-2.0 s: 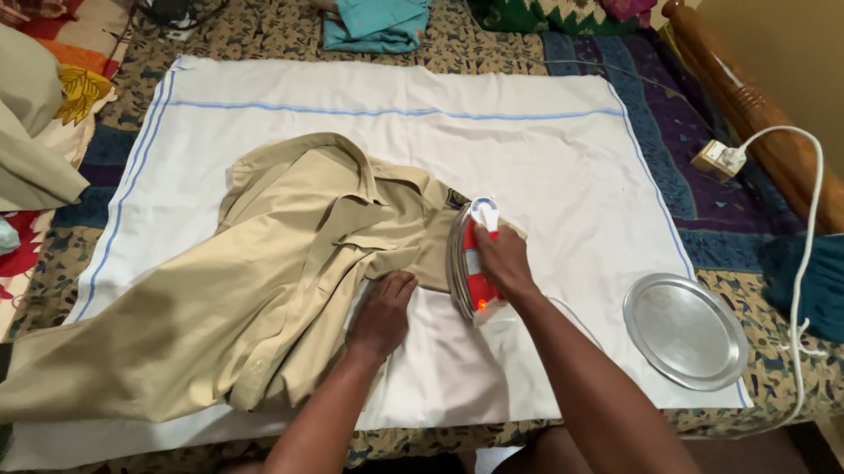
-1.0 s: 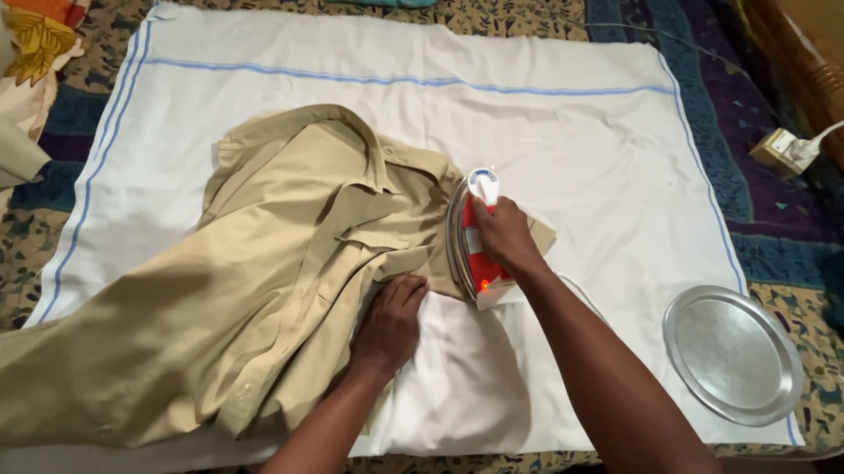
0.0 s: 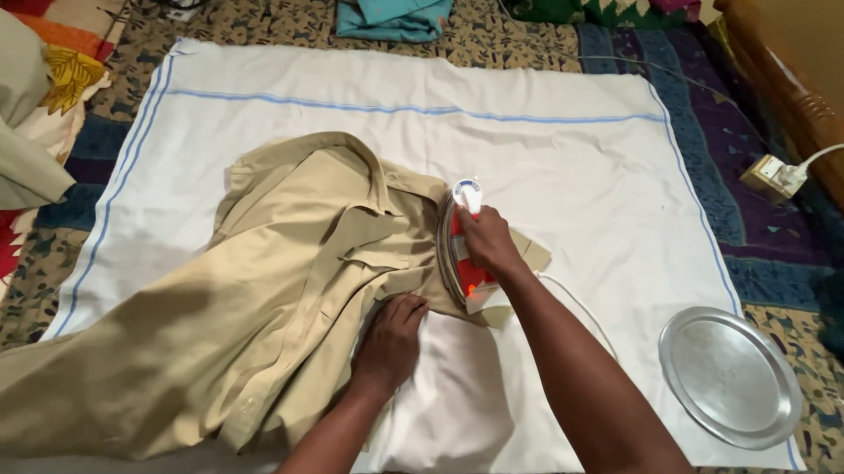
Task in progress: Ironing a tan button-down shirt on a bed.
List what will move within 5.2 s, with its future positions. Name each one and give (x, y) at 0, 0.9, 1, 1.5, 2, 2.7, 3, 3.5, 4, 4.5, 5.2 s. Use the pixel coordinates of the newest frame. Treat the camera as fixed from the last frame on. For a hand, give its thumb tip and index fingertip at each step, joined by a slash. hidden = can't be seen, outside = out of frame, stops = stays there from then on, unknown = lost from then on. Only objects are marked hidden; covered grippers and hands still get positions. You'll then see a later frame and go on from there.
red and white electric iron: (466, 248) (459, 235) (457, 241) (462, 227) (460, 245) (499, 237) (534, 277) (512, 271) (527, 297) (498, 279) (498, 286)
left hand: (412, 326)/(424, 304) (418, 321)/(423, 308) (418, 322)/(422, 308) (421, 319)/(425, 305) (421, 321)/(424, 308) (412, 329)/(421, 308) (417, 327)/(425, 310) (415, 322)/(423, 305) (412, 325)/(422, 304) (408, 323)/(414, 292) (409, 321)/(407, 292)
right hand: (460, 206)/(468, 231) (456, 193)/(464, 209) (454, 198)/(464, 217) (459, 183)/(470, 200) (454, 202)/(471, 221) (504, 193)/(508, 221) (533, 234)/(541, 258) (505, 232)/(525, 248) (511, 268)/(521, 280) (483, 241)/(494, 252) (475, 250)/(497, 276)

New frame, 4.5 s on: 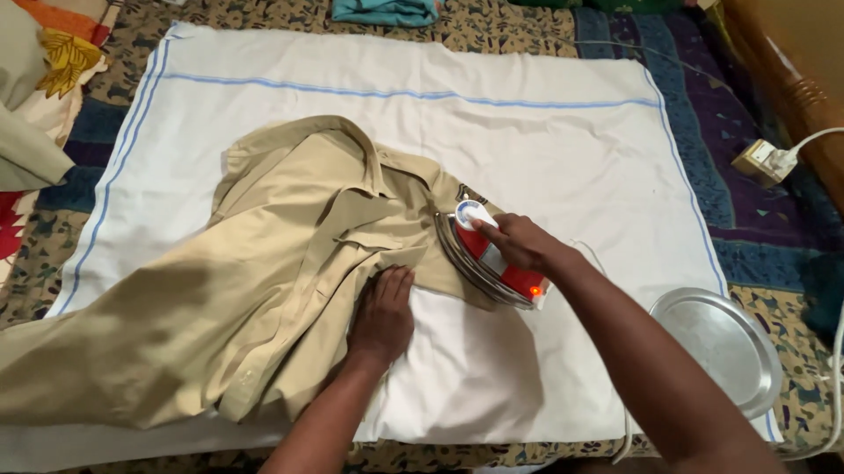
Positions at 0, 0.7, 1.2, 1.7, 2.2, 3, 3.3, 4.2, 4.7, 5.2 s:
red and white electric iron: (491, 258) (490, 266) (473, 267) (482, 291) (534, 287) (572, 288) (731, 370) stops
tan button-down shirt: (270, 271) (270, 271) (270, 271) (270, 271) (270, 271) (270, 271) (270, 271) (270, 271) (270, 271) (294, 267)
left hand: (403, 302)/(409, 272) (404, 300)/(401, 271) (406, 301)/(401, 270) (405, 301)/(398, 265) (405, 301)/(396, 265) (417, 300)/(406, 265) (429, 302)/(415, 267) (411, 310)/(408, 275) (442, 225)/(456, 208) (442, 170)/(446, 168)
right hand: (476, 221)/(487, 233) (468, 229)/(490, 255) (442, 240)/(469, 257) (454, 276)/(484, 290) (522, 249)/(534, 275) (584, 242)/(585, 271) (793, 333)/(773, 352) (758, 312)/(798, 331) (535, 262)/(557, 243) (544, 221)/(545, 222)

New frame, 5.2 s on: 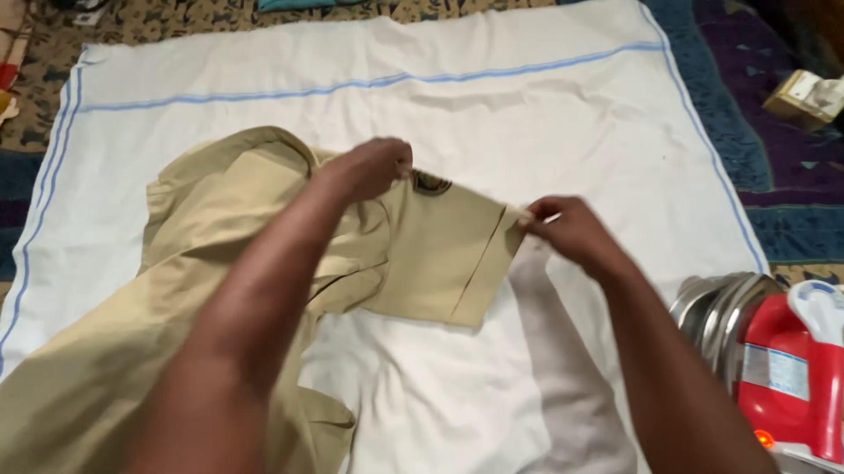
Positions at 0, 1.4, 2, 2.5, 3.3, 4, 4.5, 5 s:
red and white electric iron: (778, 375) (778, 375) (778, 375) (778, 375) (778, 375) (708, 400) (509, 405) (491, 395)
tan button-down shirt: (244, 309) (234, 422) (239, 391) (225, 405) (219, 442) (218, 424) (221, 385) (221, 385)
left hand: (395, 176)/(400, 174) outside/(471, 449) (433, 296)/(431, 272) (447, 352)/(450, 345) outside/(469, 460) outside (406, 468)/(412, 441) (407, 463)/(406, 428)
right hand: (520, 223)/(523, 222) (599, 395)/(580, 371) (463, 366)/(493, 308) (450, 378)/(490, 310) (601, 345)/(608, 326) (728, 338)/(727, 361) (494, 355)/(501, 362) (475, 344)/(488, 368)

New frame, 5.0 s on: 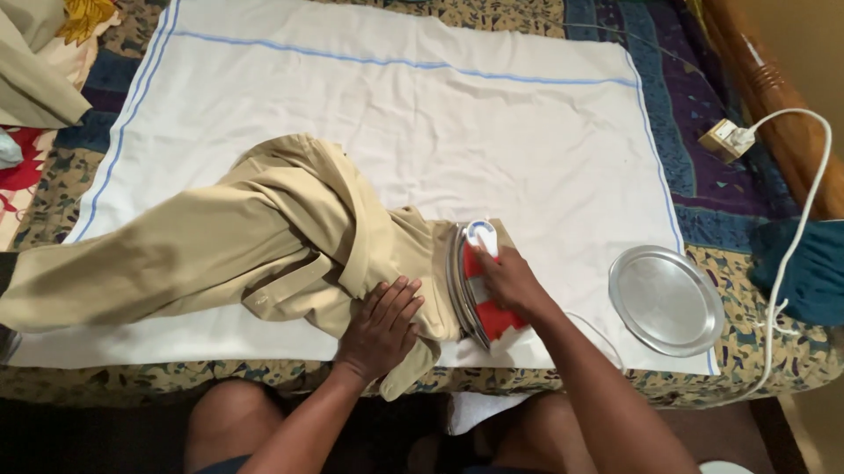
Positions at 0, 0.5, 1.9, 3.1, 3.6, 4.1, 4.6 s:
red and white electric iron: (484, 284) (476, 284) (459, 323) (499, 318) (663, 313) (699, 292) (809, 375)
right hand: (476, 247)/(481, 272) (471, 248)/(478, 272) (455, 276)/(464, 300) (502, 256)/(511, 280) (685, 245)/(661, 268) (723, 242)/(691, 265) (612, 270)/(613, 266)

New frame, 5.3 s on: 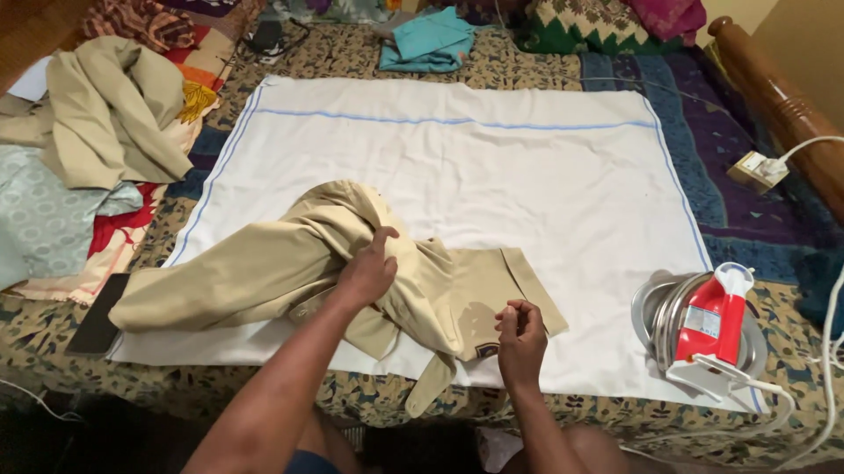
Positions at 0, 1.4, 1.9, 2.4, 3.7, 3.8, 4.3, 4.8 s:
tan button-down shirt: (336, 273) (364, 227) (370, 128) (416, 88) (384, 193) (403, 178) (390, 221) (374, 227)
left hand: (393, 258)/(389, 234) (366, 63)/(365, 60) outside outside (164, 112)/(170, 112) (187, 136)/(195, 133) (230, 223)/(231, 220) (355, 297)/(358, 266)
right hand: (509, 308)/(507, 305) (437, 282)/(436, 272) (410, 145)/(442, 109) (487, 158)/(500, 143) (492, 65)/(511, 7) (460, 112)/(480, 53) (450, 305)/(459, 297) (409, 299)/(433, 300)

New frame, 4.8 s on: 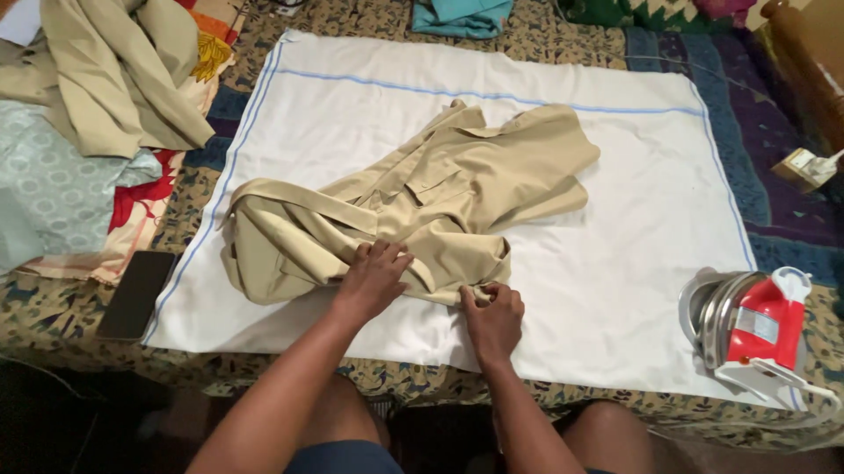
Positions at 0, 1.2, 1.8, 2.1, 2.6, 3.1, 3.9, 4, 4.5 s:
tan button-down shirt: (415, 211) (424, 212) stops
left hand: (407, 288)/(411, 255) (462, 279)/(441, 261) (444, 291)/(448, 293) (418, 282)/(424, 285) (424, 284)/(424, 289) (417, 280)/(423, 293) (412, 277)/(419, 289) (416, 277)/(422, 291) (413, 273)/(414, 300)
right hand: (463, 291)/(486, 293) (477, 294)/(476, 259) (463, 287)/(482, 260) (483, 278)/(479, 259) (479, 278)/(472, 270) (486, 277)/(478, 270) (489, 263)/(485, 261) (497, 261)/(495, 261) (495, 268)/(504, 287)

